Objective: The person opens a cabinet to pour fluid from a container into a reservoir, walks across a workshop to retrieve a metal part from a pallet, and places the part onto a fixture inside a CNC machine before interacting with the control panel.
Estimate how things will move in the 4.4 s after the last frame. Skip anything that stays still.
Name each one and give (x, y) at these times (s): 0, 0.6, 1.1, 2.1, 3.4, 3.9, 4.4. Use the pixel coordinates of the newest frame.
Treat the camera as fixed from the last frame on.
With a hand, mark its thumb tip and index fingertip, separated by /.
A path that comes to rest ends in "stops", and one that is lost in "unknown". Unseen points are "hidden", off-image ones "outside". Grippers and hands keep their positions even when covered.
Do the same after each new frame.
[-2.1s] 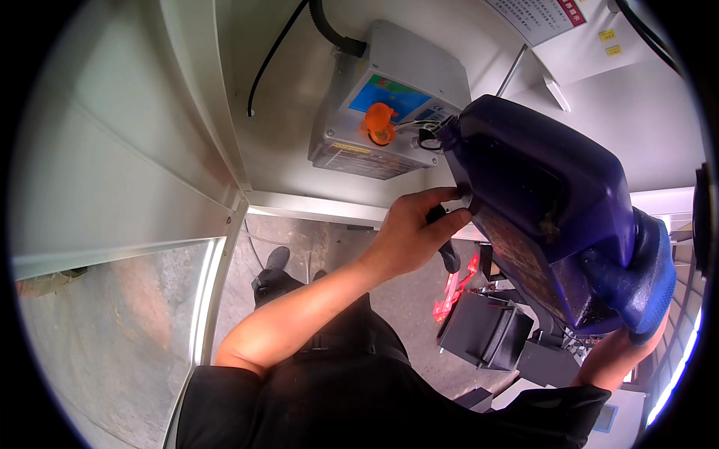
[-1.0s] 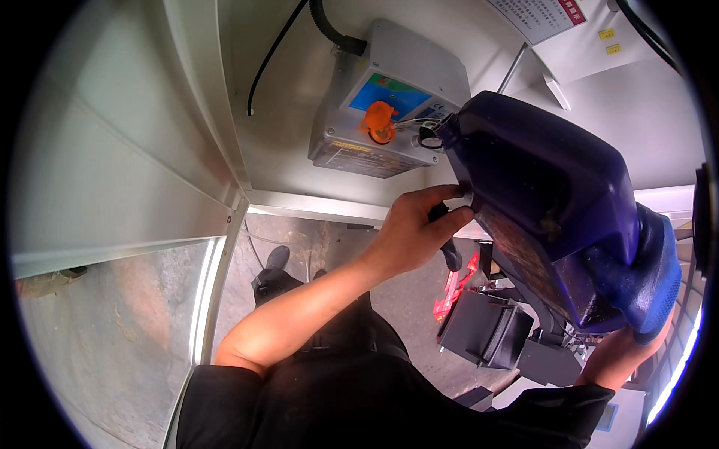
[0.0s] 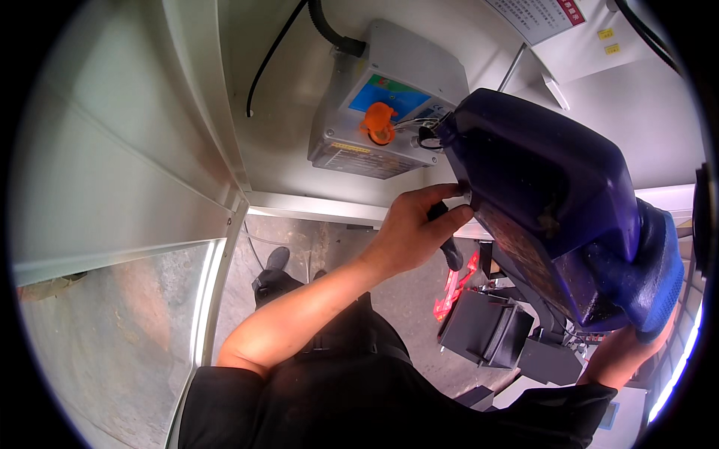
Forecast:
purple plastic oil jug: (544, 196) (545, 196) (546, 196) (550, 194) (550, 192) (536, 202) (482, 218)
purple and blue work glove: (451, 249) (452, 249) (453, 250) (456, 251) (456, 247) (441, 242) (381, 223)
left hand: (460, 212)/(463, 198) (461, 213)/(464, 199) (463, 213)/(466, 199) (473, 214)/(472, 200) (472, 211)/(473, 195) (455, 210)/(455, 195) (385, 189)/(374, 165)
right hand: (609, 253)/(639, 209) (614, 254)/(643, 212) (618, 253)/(646, 213) (628, 253)/(656, 216) (619, 258)/(646, 225) (599, 267)/(628, 235) (502, 287)/(518, 263)

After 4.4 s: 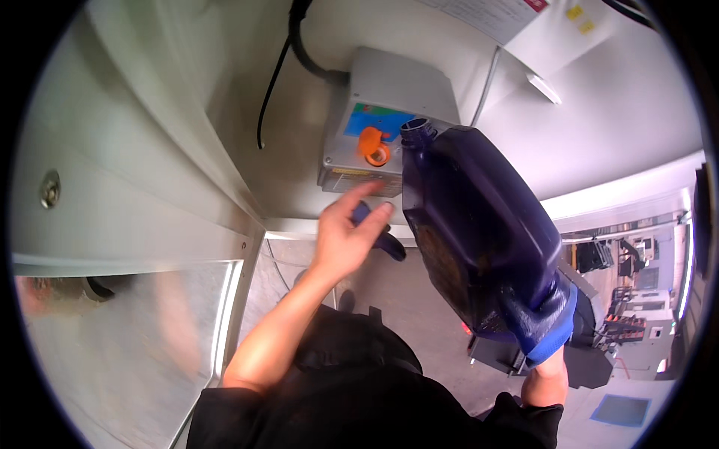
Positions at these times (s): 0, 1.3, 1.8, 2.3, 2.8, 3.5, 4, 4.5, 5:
purple plastic oil jug: (477, 224) (519, 350) (523, 378) (509, 415) (518, 437) (489, 442) (533, 411) (559, 377) (575, 330)
purple and blue work glove: (383, 239) (496, 310) hidden hidden hidden (566, 407) (587, 382) (608, 334) (599, 300)
left hand: (383, 207)/(373, 184) (519, 284)/(514, 280) (538, 369)/(552, 363) (533, 413)/(534, 416) (529, 436)/(529, 436) (573, 402)/(569, 401) (593, 371)/(591, 372) (613, 324)/(610, 327) (605, 287)/(602, 286)
right hand: (503, 291)/(519, 265) (502, 376)/(503, 374) (510, 399)/(509, 401) (495, 431)/(494, 433) (520, 433)/(518, 439) (494, 437)/(491, 440) (535, 416)/(533, 417) (561, 380)/(560, 383) (578, 336)/(576, 336)

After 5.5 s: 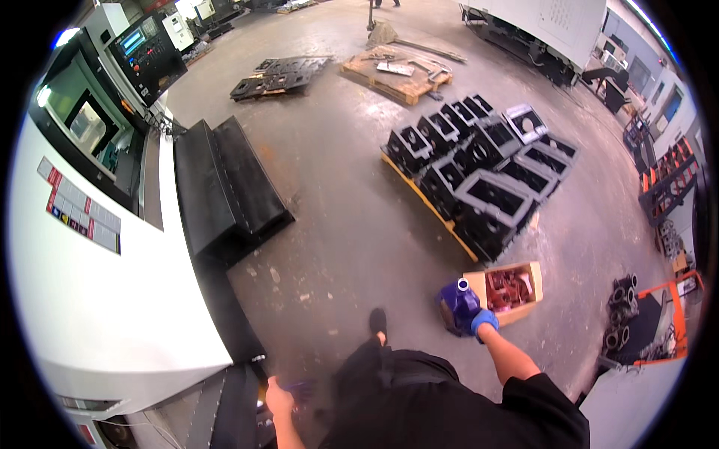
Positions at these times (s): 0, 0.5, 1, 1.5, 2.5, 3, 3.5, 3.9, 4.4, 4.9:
purple plastic oil jug: (458, 308) (439, 289) (398, 151) (399, 130) (404, 95) (415, 107) (415, 107) (419, 105) (419, 105) hidden
purple and blue work glove: (295, 392) (268, 213) (273, 131) (280, 85) (302, 54) (345, 32) (357, 25) (352, 23) (331, 23) (311, 48)
left hand: (281, 391)/(276, 379) (254, 224)/(250, 215) (254, 208)/(249, 207) (274, 88)/(272, 84) (293, 48)/(292, 49) (337, 23)/(337, 24) (354, 18)/(351, 24) (345, 15)/(343, 25) (327, 18)/(331, 28) (315, 52)/(316, 53)
right hand: (473, 321)/(479, 319) (443, 273)/(449, 271) (394, 130)/(405, 133) (395, 103)/(399, 106) (401, 75)/(404, 78) (409, 91)/(410, 94) (412, 94)/(413, 97) (397, 73)/(397, 75) (341, 28)/(339, 32) (315, 39)/(314, 42)

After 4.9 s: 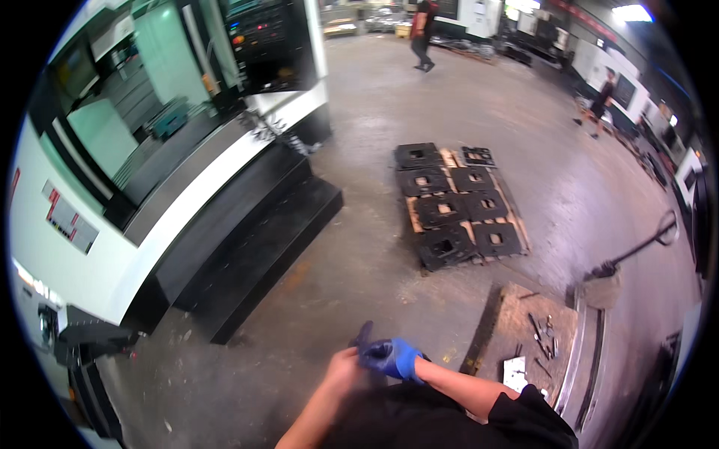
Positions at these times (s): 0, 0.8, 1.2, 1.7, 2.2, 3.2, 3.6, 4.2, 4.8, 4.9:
purple and blue work glove: (363, 346) (249, 261) hidden hidden hidden hidden hidden hidden hidden hidden
metal vise wrench: hidden hidden hidden hidden hidden (305, 88) (229, 124) (171, 132) stops
left hand: (365, 354)/(372, 351) (253, 257)/(252, 251) (222, 206)/(224, 198) (223, 174)/(223, 168) (225, 153)/(227, 152) (208, 129)/(208, 127) (196, 110)/(199, 108) (163, 130)/(161, 136) (160, 132)/(159, 137) (157, 127)/(158, 131)
right hand: (367, 361)/(363, 358) (273, 291)/(274, 293) (225, 239)/(227, 241) (213, 187)/(214, 189) (268, 116)/(274, 117) (302, 94)/(308, 98) (232, 117)/(232, 124) (181, 128)/(177, 134) stops

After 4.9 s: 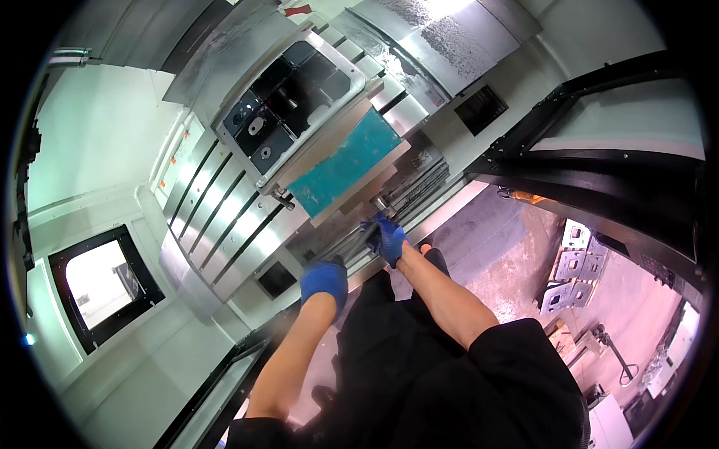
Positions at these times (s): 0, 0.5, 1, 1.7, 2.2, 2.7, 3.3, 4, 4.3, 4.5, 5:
metal vise wrench: (353, 242) (358, 240) (379, 256) (375, 252) (341, 257) (393, 221) (404, 214) (411, 200) (385, 214) (387, 205) (386, 205)
left hand: (340, 272)/(337, 269) (342, 268)/(340, 260) (374, 284)/(368, 280) (368, 280)/(362, 272) (320, 283)/(317, 279) (424, 246)/(413, 227) (423, 223)/(411, 218) (440, 201)/(442, 193) (419, 206)/(423, 202) (439, 202)/(440, 191) (442, 204)/(440, 197)
right hand: (378, 212)/(371, 215) (377, 208)/(370, 213) (384, 217)/(379, 218) (374, 222)/(370, 227) (353, 229)/(350, 236) (384, 217)/(377, 219) (434, 182)/(427, 176) (433, 161)/(422, 181) (391, 201)/(402, 193) (420, 166)/(425, 193) (429, 169)/(436, 189)

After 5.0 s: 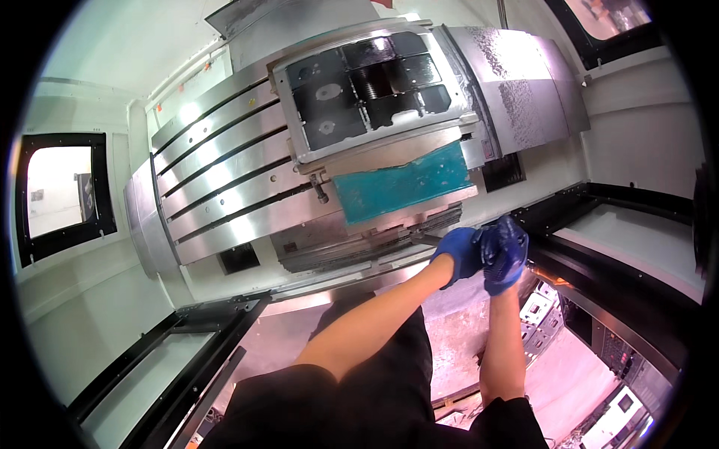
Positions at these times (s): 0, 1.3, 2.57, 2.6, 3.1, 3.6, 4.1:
metal vise wrench: (435, 240) (446, 251) (394, 254) (395, 254) (393, 255) (393, 257) (366, 257)
left hand: (485, 258)/(482, 251) (469, 269)/(479, 260) (315, 198)/(326, 193) (314, 188)/(329, 185) (314, 180)/(328, 190) (308, 182)/(322, 183) (344, 278)/(333, 264)
right hand: (503, 227)/(496, 245) (438, 242)/(426, 243) (397, 236)/(398, 233) (398, 236)/(399, 234) (397, 235)/(397, 233) (397, 238)/(400, 234) (392, 235)/(389, 236)

